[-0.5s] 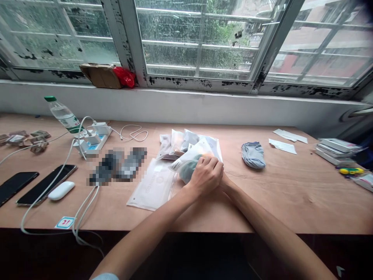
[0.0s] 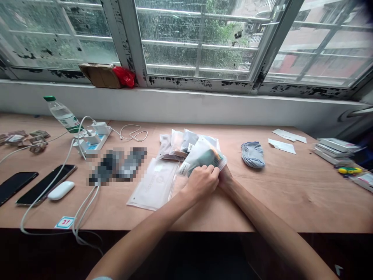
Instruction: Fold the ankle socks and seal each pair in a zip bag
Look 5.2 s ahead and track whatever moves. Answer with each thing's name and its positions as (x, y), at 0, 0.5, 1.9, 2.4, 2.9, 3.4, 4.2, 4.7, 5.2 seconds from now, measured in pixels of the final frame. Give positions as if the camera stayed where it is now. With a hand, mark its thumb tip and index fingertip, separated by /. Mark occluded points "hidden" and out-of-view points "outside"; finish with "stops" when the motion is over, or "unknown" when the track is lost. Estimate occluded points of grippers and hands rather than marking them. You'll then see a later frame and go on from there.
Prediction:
green ankle socks with yellow trim: hidden (211, 165) (210, 167) (211, 167) (204, 173) (201, 168) (200, 165) (201, 164) (202, 167)
frosted zip bag: (202, 158) (211, 165) (215, 170) (216, 171) (208, 174) (204, 169) (201, 166) (204, 165) (206, 169)
left hand: (214, 176)/(214, 178) (214, 166)/(208, 161) (213, 169)/(205, 157) (217, 178)/(210, 158) (204, 156)/(205, 156) (199, 153)/(200, 152) (195, 150)/(195, 149) (200, 154)/(196, 149) (202, 156)/(198, 151)

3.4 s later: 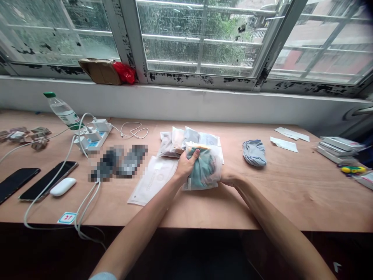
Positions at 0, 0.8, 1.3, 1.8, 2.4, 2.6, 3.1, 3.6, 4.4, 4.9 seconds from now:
green ankle socks with yellow trim: (202, 166) (201, 163) (202, 162) (203, 165) (205, 167) (208, 167) (206, 164) (194, 152) (197, 152) (199, 152)
frosted zip bag: (204, 166) (201, 163) (205, 163) (207, 167) (210, 168) (213, 168) (209, 166) (196, 152) (200, 153) (201, 154)
left hand: (200, 150)/(200, 150) (195, 147)/(196, 146) (201, 152)/(196, 147) (203, 154)/(198, 148) (208, 159)/(204, 151) (214, 166)/(207, 152) (209, 166)/(203, 152) (197, 146)/(181, 135) (210, 178)/(209, 175) (208, 175)/(207, 177)
right hand: (204, 181)/(197, 165) (204, 175)/(199, 163) (204, 167)/(199, 164) (204, 174)/(202, 166) (211, 162)/(210, 159) (213, 159)/(214, 160) (213, 156)/(210, 154) (205, 162)/(207, 163) (209, 157)/(211, 162) (214, 172)/(218, 179)

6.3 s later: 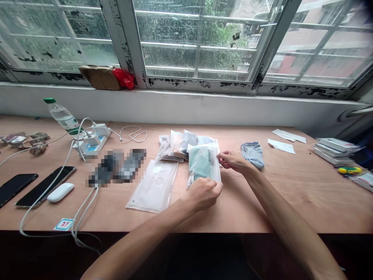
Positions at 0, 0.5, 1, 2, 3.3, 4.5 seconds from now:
green ankle socks with yellow trim: (200, 163) (201, 165) (204, 167) (218, 153) (204, 146) (210, 146)
frosted zip bag: (204, 163) (205, 166) (208, 168) (220, 155) (205, 147) (211, 147)
frosted zip bag: (153, 185) (153, 185) (153, 185) (153, 185) (153, 185) (192, 188)
zip bag of light blue socks: (207, 140) (207, 140) (207, 140) (205, 147) (194, 143) (196, 142)
left hand: (213, 190)/(214, 193) (214, 192)/(214, 196) (217, 198)/(216, 201) (204, 158)/(199, 165) (183, 146)/(175, 141) (203, 169)/(199, 172)
right hand: (217, 160)/(224, 162) (216, 156)/(223, 158) (219, 150)/(226, 153) (225, 147)/(224, 149) (199, 160)/(204, 145) (240, 161)/(242, 153)

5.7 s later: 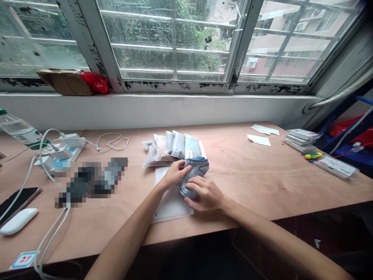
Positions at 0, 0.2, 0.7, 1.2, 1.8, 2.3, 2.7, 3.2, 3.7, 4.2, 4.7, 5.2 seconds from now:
gray ankle socks with blue trim: (194, 174) (184, 184) stops
left hand: (195, 166)/(192, 168) (190, 169)/(188, 172) (185, 171)/(184, 168) (184, 174)/(187, 173) (185, 169)/(186, 170) (187, 176)/(190, 177) (184, 170)/(184, 170) (190, 176)/(190, 178) (182, 169)/(182, 170) (190, 176)/(190, 177) (181, 170)/(180, 170) (186, 173)/(187, 173)
right hand: (188, 198)/(185, 191) (192, 178)/(189, 173) (194, 171)/(192, 171) (199, 175)/(193, 178) (202, 177)/(196, 178) (200, 174)/(194, 176) (201, 176)/(196, 179) (198, 175)/(193, 175) (201, 176)/(195, 178) (199, 176)/(190, 172) (201, 177)/(193, 177) (200, 176)/(192, 168)

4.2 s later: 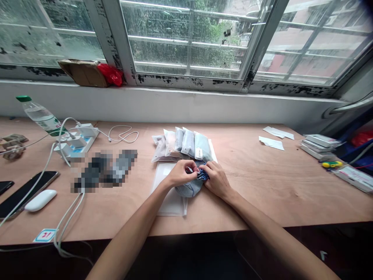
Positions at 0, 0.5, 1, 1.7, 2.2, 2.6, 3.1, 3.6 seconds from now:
gray ankle socks with blue trim: (191, 183) (191, 181) (191, 181) (191, 181) (197, 176) (197, 166) (195, 166) (191, 167)
frosted zip bag: (171, 197) (171, 197) (171, 197) (171, 197) (171, 197) (171, 197) (162, 199) (159, 196)
left hand: (199, 174)/(199, 175) (190, 166)/(188, 167) (195, 170)/(196, 170) (189, 166)/(188, 168) (203, 187)/(201, 168) (194, 161)/(194, 163) (178, 185)/(174, 188) (175, 165)/(170, 175)
right hand: (207, 174)/(199, 169) (209, 175)/(201, 174) (209, 174)/(201, 165) (208, 175)/(201, 173) (203, 177)/(204, 172) (197, 172)/(194, 166) (194, 169)/(192, 159) (186, 170)/(182, 163)

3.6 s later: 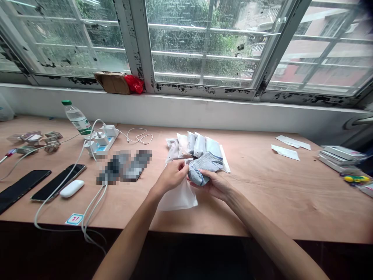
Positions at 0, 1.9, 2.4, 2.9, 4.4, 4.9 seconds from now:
gray ankle socks with blue trim: (203, 168) (206, 161) (202, 161) (200, 162) (200, 163) (191, 156)
frosted zip bag: (177, 191) (184, 161) (188, 161) (193, 159) (205, 167) (194, 156)
left hand: (189, 165)/(184, 174) (200, 160)/(198, 166) (206, 166)/(202, 173) (204, 166)/(202, 165) (201, 157)/(196, 153) (188, 151)/(181, 145)
right hand: (199, 170)/(195, 164) (203, 164)/(202, 159) (200, 167)/(201, 164) (200, 155)/(197, 156) unknown

